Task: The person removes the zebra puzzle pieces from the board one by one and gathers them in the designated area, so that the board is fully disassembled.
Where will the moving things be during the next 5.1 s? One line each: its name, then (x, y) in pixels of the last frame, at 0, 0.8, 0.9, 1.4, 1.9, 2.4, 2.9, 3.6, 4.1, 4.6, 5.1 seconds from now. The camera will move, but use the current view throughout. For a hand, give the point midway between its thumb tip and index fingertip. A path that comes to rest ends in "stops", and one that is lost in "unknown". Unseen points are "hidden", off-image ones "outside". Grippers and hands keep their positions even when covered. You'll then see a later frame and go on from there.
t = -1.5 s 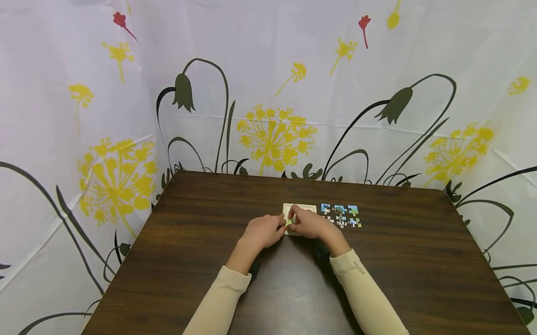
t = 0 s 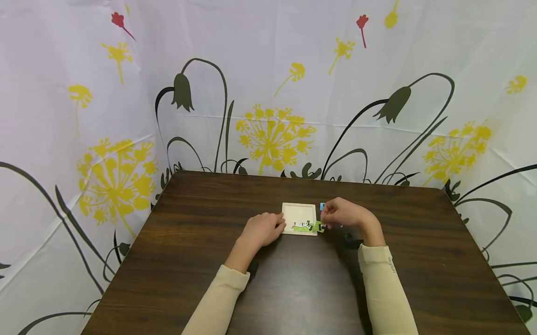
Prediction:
zebra legs and grass puzzle piece: (300, 227) (300, 227) (300, 227) (300, 227) (300, 227) (298, 228) (299, 227) (319, 223) (344, 233) stops
right hand: (312, 220) (317, 224) (317, 224) (315, 217) (293, 225) (292, 226) (293, 223) (314, 218) (337, 229) (334, 227) (324, 221)

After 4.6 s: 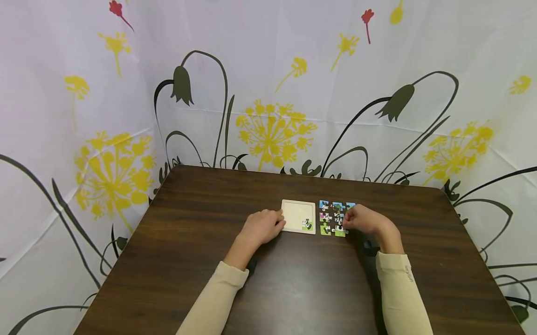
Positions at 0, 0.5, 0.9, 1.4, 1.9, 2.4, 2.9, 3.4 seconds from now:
zebra corner puzzle piece: (307, 224) (307, 224) (307, 224) (306, 225) (306, 224) (307, 228) (347, 229) (359, 233)
right hand: (333, 225) (323, 219) (297, 223) (296, 225) (297, 224) (299, 222) (338, 221) (349, 227)

